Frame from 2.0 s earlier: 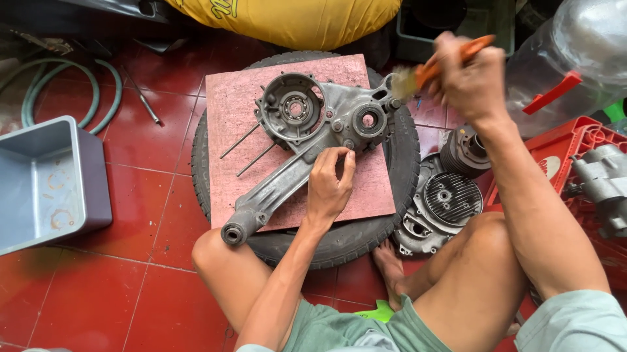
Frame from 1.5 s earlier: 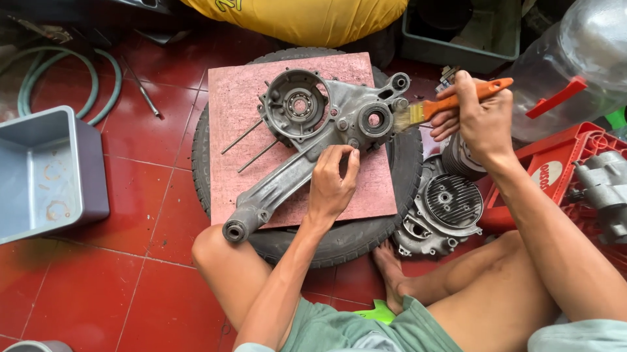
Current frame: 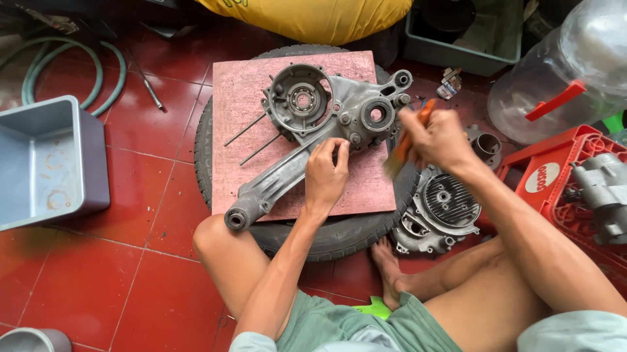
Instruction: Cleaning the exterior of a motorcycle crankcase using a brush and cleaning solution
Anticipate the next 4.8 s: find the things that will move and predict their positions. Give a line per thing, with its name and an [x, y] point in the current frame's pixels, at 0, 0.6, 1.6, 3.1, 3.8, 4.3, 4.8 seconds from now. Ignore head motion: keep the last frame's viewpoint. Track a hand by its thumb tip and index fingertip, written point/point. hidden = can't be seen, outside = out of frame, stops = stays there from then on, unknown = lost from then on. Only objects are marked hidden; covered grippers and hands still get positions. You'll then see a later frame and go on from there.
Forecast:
orange-handled paintbrush: [409, 140] [366, 123] [380, 118] [367, 130] [363, 128] [358, 115] [365, 102]
left hand: [348, 145]/[349, 147] [333, 141]/[344, 135] [353, 158]/[358, 163] [342, 143]/[350, 133] [344, 144]/[348, 131] [339, 143]/[343, 131] [339, 144]/[340, 129]
right hand: [402, 111]/[405, 139] [359, 106]/[370, 129] [373, 100]/[386, 120] [354, 115]/[381, 139] [348, 109]/[376, 133] [352, 89]/[362, 120] [358, 80]/[363, 111]

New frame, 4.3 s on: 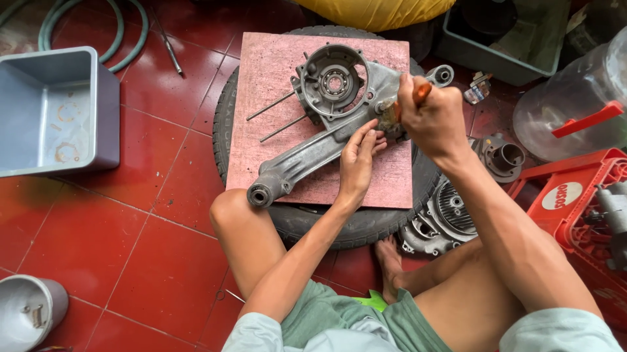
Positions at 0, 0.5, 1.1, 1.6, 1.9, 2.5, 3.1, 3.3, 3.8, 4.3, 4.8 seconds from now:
orange-handled paintbrush: [404, 105] [413, 92] [399, 86] [389, 91] [392, 85] [383, 108] [409, 118] [420, 105] [412, 113] [416, 120] [401, 122]
right hand: [403, 76]/[406, 110] [410, 67]/[408, 102] [396, 54]/[402, 96] [381, 67]/[391, 101] [386, 60]/[395, 97] [371, 91]/[396, 115] [413, 131]/[401, 117] [417, 118]/[411, 102] [403, 107]/[404, 120] [389, 110]/[411, 130] [388, 116]/[406, 140]

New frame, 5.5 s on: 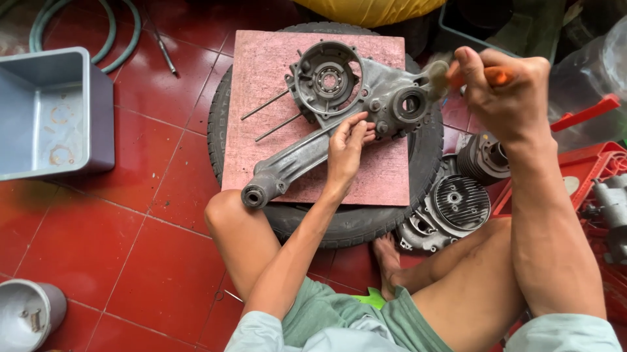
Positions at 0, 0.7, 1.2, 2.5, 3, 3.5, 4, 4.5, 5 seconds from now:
orange-handled paintbrush: [467, 76] [443, 75] [397, 58] [384, 26] [383, 55] [382, 58] [366, 68] [391, 61] [430, 40]
left hand: [364, 126]/[367, 114] [386, 138]/[375, 104] [383, 137]/[373, 99] [377, 144]/[369, 99] [377, 146]/[368, 99] [382, 164]/[366, 137] [385, 169]/[373, 149] [383, 162]/[369, 141] [383, 156]/[374, 139]
right hand: [457, 55]/[452, 82] [435, 54]/[428, 76] [388, 32]/[392, 60] [383, 14]/[377, 34] [382, 25]/[375, 58] [377, 32]/[381, 62] [356, 55]/[366, 66] [392, 34]/[389, 53] [432, 12]/[425, 35]

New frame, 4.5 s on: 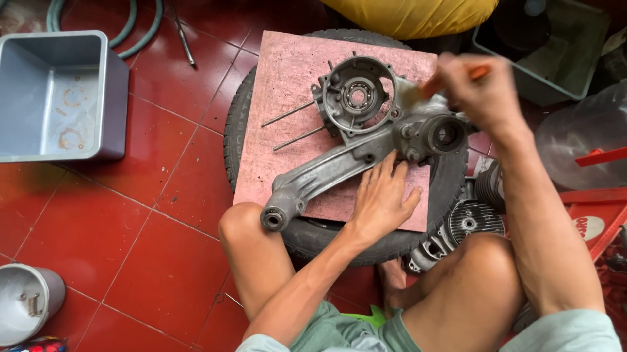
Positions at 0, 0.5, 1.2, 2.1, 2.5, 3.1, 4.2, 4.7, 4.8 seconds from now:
orange-handled paintbrush: [439, 83] [486, 64] [573, 62] [536, 101] [525, 121] [499, 168] [418, 192] [406, 185] [391, 186]
left hand: [416, 189]/[402, 163] [417, 184]/[408, 163] [419, 184]/[410, 163] [419, 179]/[409, 162] [421, 181]/[416, 163] [412, 181]/[409, 169] [364, 161]/[362, 158] [357, 155]/[350, 156] [354, 153]/[343, 155]
right hand: [443, 54]/[437, 74] [494, 34]/[481, 57] [566, 37]/[557, 73] [555, 75]/[527, 103] [544, 92]/[520, 114] [513, 169]/[485, 160] [418, 187]/[416, 177] [415, 182]/[403, 171] [407, 184]/[395, 174]

